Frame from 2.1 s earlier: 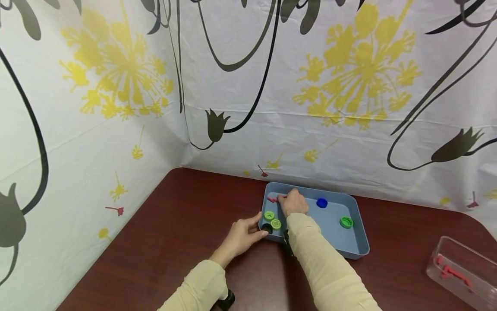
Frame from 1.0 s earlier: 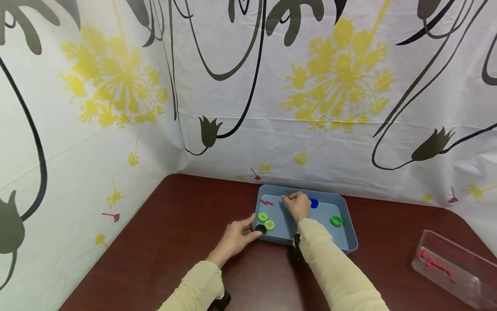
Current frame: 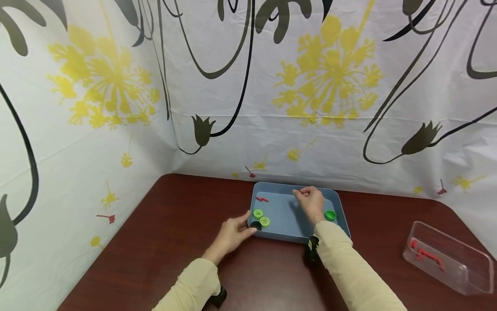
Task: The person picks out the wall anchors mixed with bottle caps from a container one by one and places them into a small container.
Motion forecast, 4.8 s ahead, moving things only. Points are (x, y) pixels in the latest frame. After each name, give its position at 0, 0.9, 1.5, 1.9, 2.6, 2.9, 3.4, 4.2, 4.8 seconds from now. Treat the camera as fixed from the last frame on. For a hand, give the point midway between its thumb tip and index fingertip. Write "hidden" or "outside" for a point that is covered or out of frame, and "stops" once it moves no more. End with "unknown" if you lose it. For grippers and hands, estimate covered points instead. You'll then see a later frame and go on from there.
red wall anchor: (299, 191) (341, 190) (407, 211) (432, 230) hidden hidden hidden hidden hidden
right hand: (302, 192) (343, 191) (408, 213) (434, 233) (439, 236) (412, 217) (334, 180) (286, 186) (275, 192)

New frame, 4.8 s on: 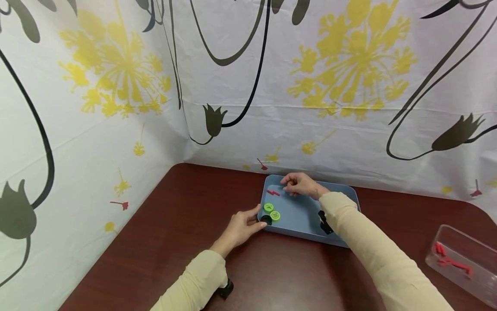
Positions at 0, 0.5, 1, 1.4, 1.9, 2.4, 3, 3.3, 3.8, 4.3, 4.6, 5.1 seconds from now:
red wall anchor: (276, 194) (276, 194) (276, 194) (276, 194) (276, 194) (278, 192) (280, 190) (283, 189) (289, 186) (303, 180) (320, 179) (354, 188)
right hand: (287, 187) (282, 191) (280, 193) (280, 194) (280, 194) (282, 194) (283, 193) (286, 191) (293, 188) (305, 182) (321, 181) (355, 190)

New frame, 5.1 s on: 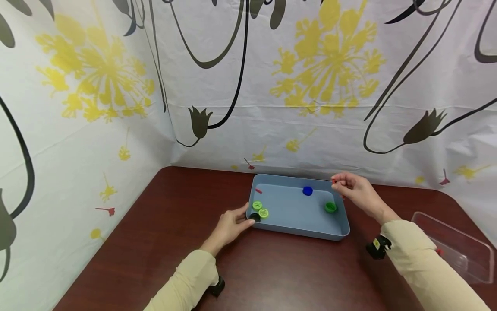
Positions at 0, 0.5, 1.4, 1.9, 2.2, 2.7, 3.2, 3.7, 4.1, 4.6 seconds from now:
red wall anchor: (334, 181) (384, 197) (444, 235) hidden hidden hidden hidden hidden hidden hidden
right hand: (336, 184) (386, 198) (449, 235) (434, 221) (380, 191) (309, 172) (278, 181) (267, 186) (264, 189) (263, 190)

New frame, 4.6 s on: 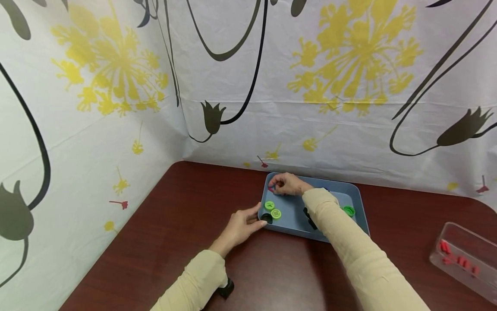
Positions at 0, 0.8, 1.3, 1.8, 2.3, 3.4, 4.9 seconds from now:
red wall anchor: (271, 190) (271, 190) (272, 190) (272, 190) (273, 190) (283, 186) (406, 199)
right hand: (277, 190) (276, 191) (277, 191) (277, 192) (277, 193) (286, 188) (410, 203)

